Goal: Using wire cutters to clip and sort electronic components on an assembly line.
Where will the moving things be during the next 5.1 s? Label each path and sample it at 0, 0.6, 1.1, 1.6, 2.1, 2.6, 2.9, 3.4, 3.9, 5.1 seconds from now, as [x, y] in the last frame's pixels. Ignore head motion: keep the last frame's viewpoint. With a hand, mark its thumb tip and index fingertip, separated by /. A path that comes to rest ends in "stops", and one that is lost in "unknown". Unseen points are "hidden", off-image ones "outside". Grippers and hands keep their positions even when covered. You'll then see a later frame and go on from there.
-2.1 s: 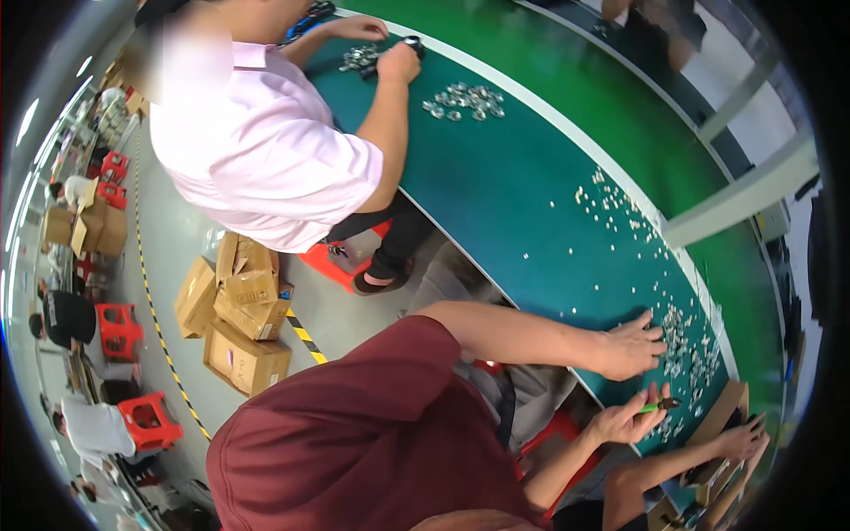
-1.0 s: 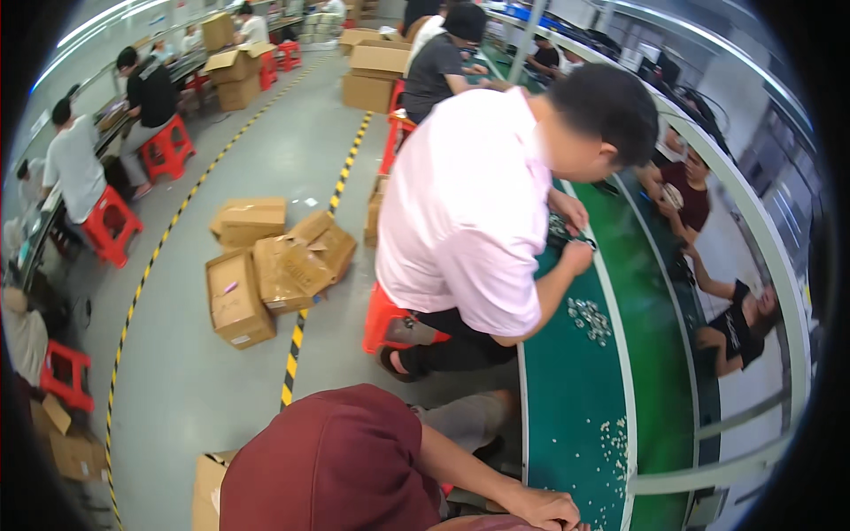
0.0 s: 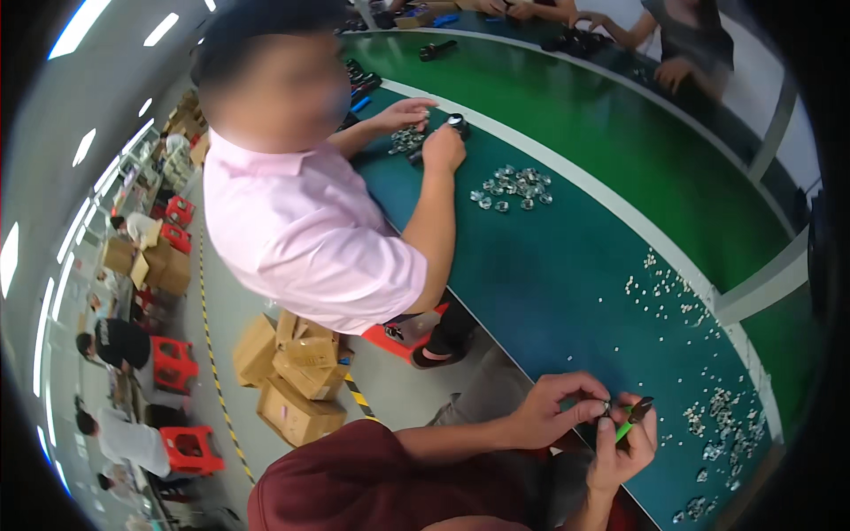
green-handled wire cutters: [631, 419] [657, 405] [645, 402] [610, 467] [583, 464] [586, 465] [584, 467] [570, 475] [570, 471] [636, 508]
small round circuit board: [607, 408] [630, 399] [612, 399] [587, 437] [571, 435] [577, 436] [574, 437] [569, 446] [561, 440] [517, 427]
left hand: [598, 404]/[603, 397] [621, 402]/[624, 392] [615, 388]/[614, 387] [574, 444]/[601, 422] [557, 442]/[589, 416] [563, 447]/[592, 416] [561, 448]/[590, 419] [559, 468]/[589, 430] [556, 462]/[575, 430] [515, 432]/[530, 416]
right hand: [605, 421]/[613, 414] [629, 407]/[635, 398] [623, 401]/[628, 392] [582, 460]/[594, 453] [571, 482]/[587, 464] [575, 482]/[591, 468] [574, 481]/[589, 474] [559, 483]/[575, 485] [559, 481]/[572, 481] [627, 512]/[639, 498]

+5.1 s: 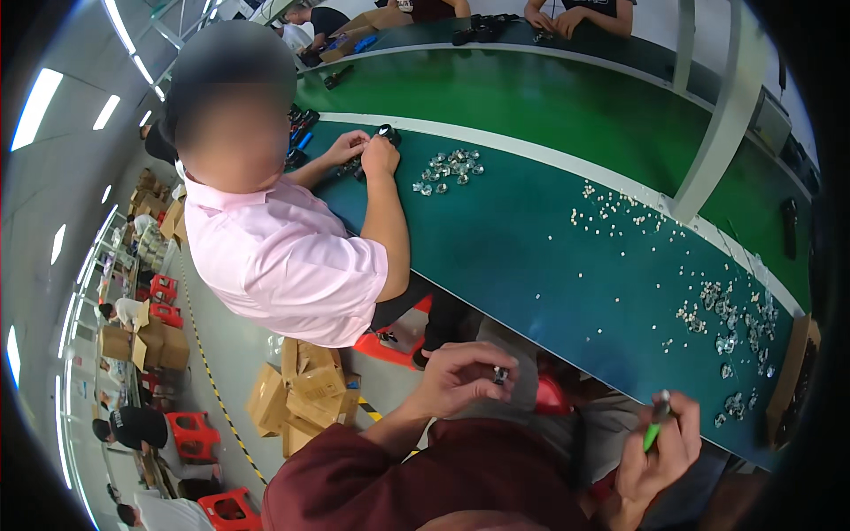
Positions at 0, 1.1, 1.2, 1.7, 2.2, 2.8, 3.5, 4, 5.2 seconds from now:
green-handled wire cutters: [656, 421] [663, 359] [662, 360] [654, 350] [673, 368] [689, 360] [656, 371] [634, 374] [582, 396]
small round circuit board: hidden hidden hidden hidden [702, 304] [676, 306] [620, 378] [598, 365] [556, 357]
left hand: [502, 381]/[509, 362] [444, 170]/[440, 166] [459, 169]/[453, 158] [607, 208]/[611, 164] [690, 313]/[706, 297] [668, 315]/[670, 304] [614, 390]/[620, 379] [588, 379]/[595, 350] [551, 379]/[559, 343]
right hand: [648, 428]/[654, 409] [659, 369]/[666, 361] [658, 368]/[665, 360] [651, 366]/[662, 354] [664, 370]/[674, 365] [677, 364]/[686, 346] [626, 383]/[631, 374] [608, 389]/[612, 377] [583, 413]/[591, 402]

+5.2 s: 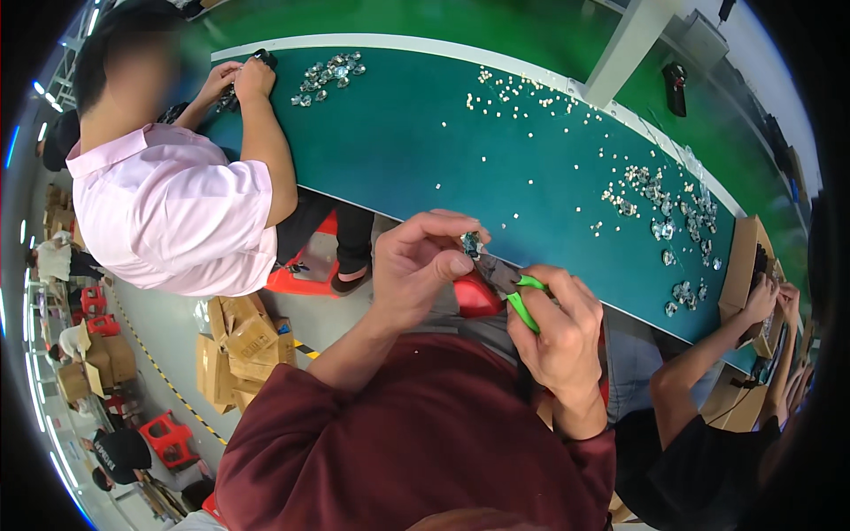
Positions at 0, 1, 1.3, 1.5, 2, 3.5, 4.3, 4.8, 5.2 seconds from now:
green-handled wire cutters: [513, 288] [509, 300] [490, 288] [492, 276] [496, 281] [605, 226] [591, 224] [613, 242] [624, 239]
small round circuit board: [471, 244] [478, 266] [453, 255] [454, 241] [448, 248] [436, 201] hidden hidden hidden
left hand: [471, 270]/[472, 228] [472, 282]/[481, 249] [449, 264]/[457, 234] [450, 255]/[458, 225] [450, 258]/[453, 230] [441, 210]/[431, 187] [335, 98]/[329, 86] [575, 157]/[586, 142] [630, 181]/[638, 174]
right hand: [518, 307]/[525, 293] [511, 320]/[516, 304] [501, 311]/[504, 297] [504, 302]/[504, 286] [502, 302]/[503, 286] [600, 244]/[607, 231] [589, 244]/[597, 228] [602, 251]/[613, 242] [610, 248]/[624, 237]

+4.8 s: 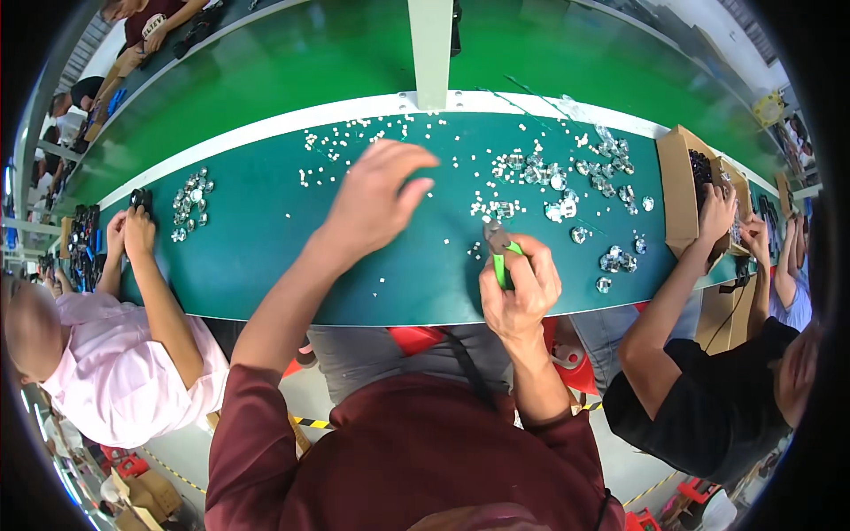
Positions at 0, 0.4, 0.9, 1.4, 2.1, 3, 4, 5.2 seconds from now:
green-handled wire cutters: [501, 251] [511, 243] [586, 162] [538, 245] [487, 327] [425, 342] [392, 357] [384, 367]
small round circuit board: hidden hidden [501, 165] [486, 223] [436, 339] [348, 324] [323, 352] [313, 375]
left hand: [422, 183]/[427, 162] [505, 166]/[513, 154] [494, 172]/[498, 153] [474, 236]/[484, 209] [425, 358]/[441, 311] [348, 340]/[336, 312] [332, 373]/[316, 333] [328, 389]/[311, 362]
right hand: [493, 265]/[500, 252] [499, 259]/[509, 244] [548, 185]/[553, 182] [508, 270]/[514, 264] [432, 356]/[454, 337] [420, 360]/[417, 336] [408, 369]/[400, 360] [413, 383]/[395, 373]

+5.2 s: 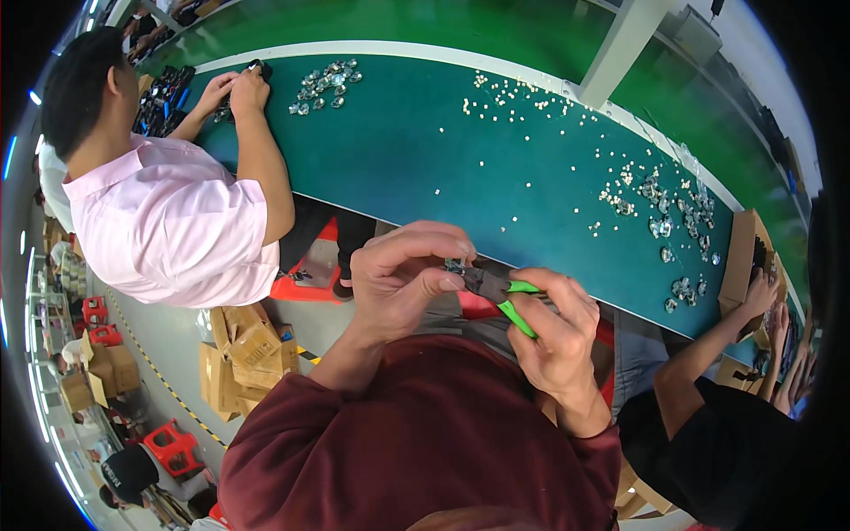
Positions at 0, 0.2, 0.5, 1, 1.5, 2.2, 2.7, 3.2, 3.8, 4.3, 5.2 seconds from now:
green-handled wire cutters: [503, 293] [503, 293] [503, 300] [499, 296] [498, 296] [498, 292] [495, 287] [495, 294] [496, 300] [488, 304] [494, 295]
small round circuit board: [456, 265] [455, 262] [460, 271] [452, 266] [451, 267] [455, 265] [441, 261] [439, 270] [443, 280] [436, 283] [435, 273]
left hand: [464, 285]/[462, 251] [467, 283]/[464, 249] [469, 291]/[469, 258] [462, 282]/[463, 254] [460, 283]/[461, 253] [458, 280]/[463, 252] [452, 283]/[448, 246] [449, 286]/[451, 254] [456, 293]/[455, 259] [449, 302]/[446, 268] [450, 288]/[448, 258]

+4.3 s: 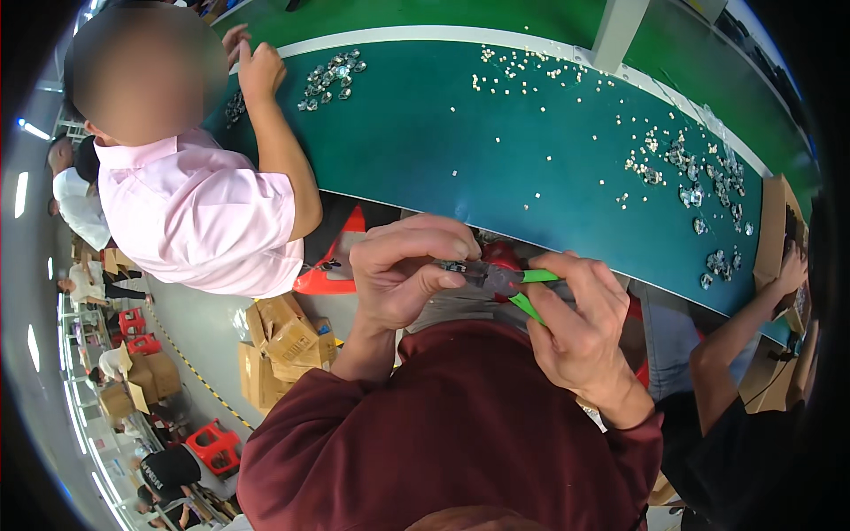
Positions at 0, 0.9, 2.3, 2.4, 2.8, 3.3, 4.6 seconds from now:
green-handled wire cutters: [513, 285] [519, 276] [519, 271] [614, 288] [618, 221] [647, 199] [597, 209]
small round circuit board: [453, 267] [453, 256] [458, 248] [449, 243] [413, 225] [423, 204] hidden
left hand: [468, 286]/[463, 250] [470, 271]/[465, 240] [464, 254]/[462, 228] [438, 233]/[441, 215] [410, 249]/[410, 203] [428, 218]/[418, 190] [507, 300]/[493, 290]
right hand: [538, 303]/[534, 287] [546, 304]/[533, 278] [552, 298]/[542, 272] [599, 303]/[596, 263] [621, 256]/[610, 220] [627, 212]/[625, 182] [592, 224]/[597, 199]

